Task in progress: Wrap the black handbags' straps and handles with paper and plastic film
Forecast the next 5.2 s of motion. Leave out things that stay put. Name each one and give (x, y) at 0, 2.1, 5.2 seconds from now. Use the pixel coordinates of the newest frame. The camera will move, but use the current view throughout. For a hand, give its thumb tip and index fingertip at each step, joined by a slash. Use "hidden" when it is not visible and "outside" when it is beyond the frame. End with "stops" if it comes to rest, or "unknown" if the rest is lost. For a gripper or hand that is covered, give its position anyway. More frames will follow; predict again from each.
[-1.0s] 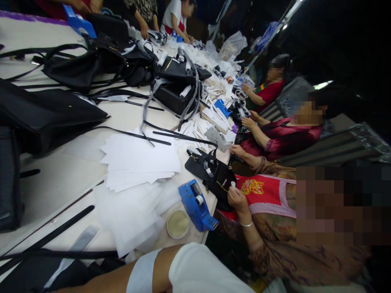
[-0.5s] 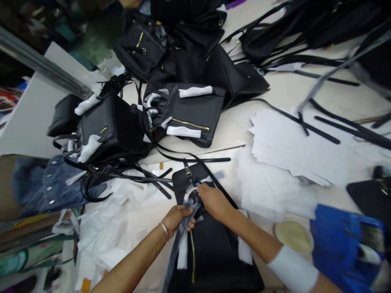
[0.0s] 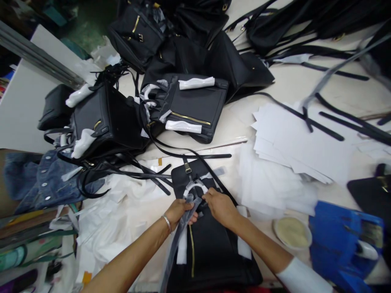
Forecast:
black handbag with gold zipper: (211, 244) (214, 216) outside
clear plastic strap sleeve: (178, 236) (173, 245) outside
left hand: (195, 203)/(195, 209) outside/(170, 282) unknown
right hand: (210, 200)/(205, 200) (201, 202)/(201, 199) unknown

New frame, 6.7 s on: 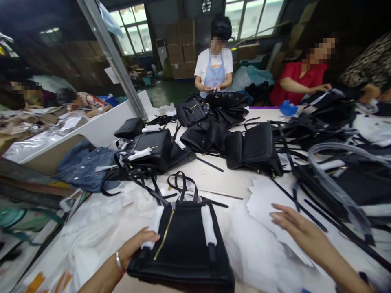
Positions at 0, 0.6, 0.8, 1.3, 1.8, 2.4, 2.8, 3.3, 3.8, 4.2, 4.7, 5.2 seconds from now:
black handbag with gold zipper: (183, 243) outside outside (162, 286) outside (162, 291) (176, 275) (187, 280) stops
clear plastic strap sleeve: hidden hidden hidden hidden hidden hidden hidden hidden (89, 274) (59, 284) (70, 275) (71, 284)
left hand: (161, 236)/(160, 239) outside outside (137, 286)/(138, 277) unknown
right hand: (278, 217)/(274, 205) (171, 216)/(178, 208) (180, 183)/(182, 183) unknown

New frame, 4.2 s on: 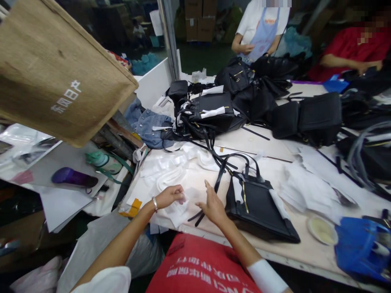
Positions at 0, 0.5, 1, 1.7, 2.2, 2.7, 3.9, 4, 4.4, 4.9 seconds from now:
clear plastic strap sleeve: (188, 195) (178, 196) (187, 199) (178, 199) (174, 193) (188, 191) (187, 196) (187, 196) (182, 191) (181, 194)
left hand: (185, 197)/(183, 197) (165, 189)/(166, 189) (184, 199)/(187, 198) (171, 198)/(169, 201) (165, 190)/(163, 192) (184, 192)/(186, 190) (183, 195)/(183, 196) (183, 194)/(182, 196) (181, 191)/(179, 194) (179, 191)/(178, 194)
right hand: (200, 201)/(203, 185) (197, 203)/(195, 204) (191, 199)/(190, 200) (187, 197)/(189, 200) (189, 199)/(190, 200) (191, 198)/(191, 200) (191, 193)/(192, 200) (193, 192)/(193, 199) (199, 212)/(199, 208) (205, 212)/(202, 208)

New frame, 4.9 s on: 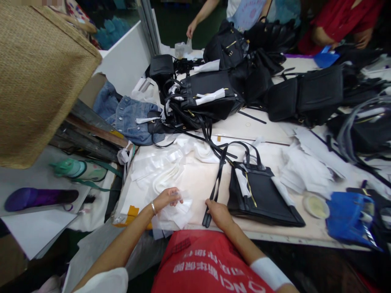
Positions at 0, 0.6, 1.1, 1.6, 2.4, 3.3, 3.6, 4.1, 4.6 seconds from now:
clear plastic strap sleeve: (184, 198) (186, 197) (185, 195) (195, 196) (189, 196) (201, 185) (194, 189) (198, 192) (191, 198)
left hand: (182, 196)/(180, 197) (184, 197)/(182, 199) (187, 195)/(186, 197) (196, 194)/(195, 198) (192, 190)/(193, 199) (207, 172)/(213, 180) (203, 179)/(205, 188) (209, 183)/(209, 193) (209, 182)/(209, 192)
right hand: (211, 211)/(207, 207) (213, 190)/(221, 182) (211, 184)/(224, 173) (204, 190)/(207, 180) (205, 188)/(206, 188) (218, 176)/(216, 177) (217, 177)/(214, 178) (213, 185)/(209, 182) (217, 183)/(213, 179)

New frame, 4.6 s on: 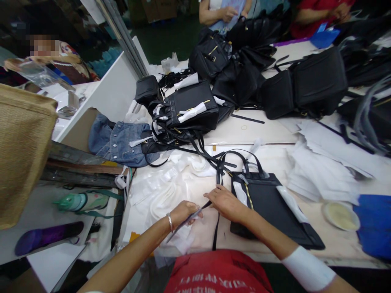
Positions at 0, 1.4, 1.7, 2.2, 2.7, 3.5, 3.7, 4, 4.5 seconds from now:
clear plastic strap sleeve: (183, 225) (198, 229) stops
clear plastic strap sleeve: hidden (194, 212) (193, 220) (183, 226) (186, 229) (193, 223) (195, 221) (194, 216) (201, 201)
left hand: (200, 206)/(202, 217) (192, 217)/(192, 207) (191, 220)/(189, 221) (183, 225)/(182, 225) (185, 227)/(185, 227) (194, 218)/(192, 220) (196, 216)/(193, 219) (195, 209)/(193, 213) (201, 196)/(200, 201)
right hand: (209, 205)/(205, 201) (194, 213)/(199, 215) (204, 215)/(204, 210) (214, 214)/(212, 211) (204, 210)/(210, 209) (200, 214)/(206, 214) (202, 207)/(204, 206) (203, 196)/(205, 198) (210, 189)/(210, 190)

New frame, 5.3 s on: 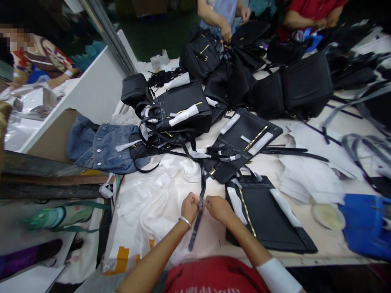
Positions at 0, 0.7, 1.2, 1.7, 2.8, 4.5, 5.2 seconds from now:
black handbag with buckle flap: (246, 140) (241, 141) (247, 136) (239, 104) (245, 119) stops
clear plastic strap sleeve: (195, 230) (198, 211) hidden hidden (209, 241) hidden outside
clear plastic strap sleeve: (200, 207) (197, 206) hidden hidden (210, 242) hidden outside
right hand: (207, 204)/(207, 205) (234, 163)/(238, 158) (260, 135)/(260, 134) (239, 107)/(236, 107) (227, 206)/(223, 203) unknown

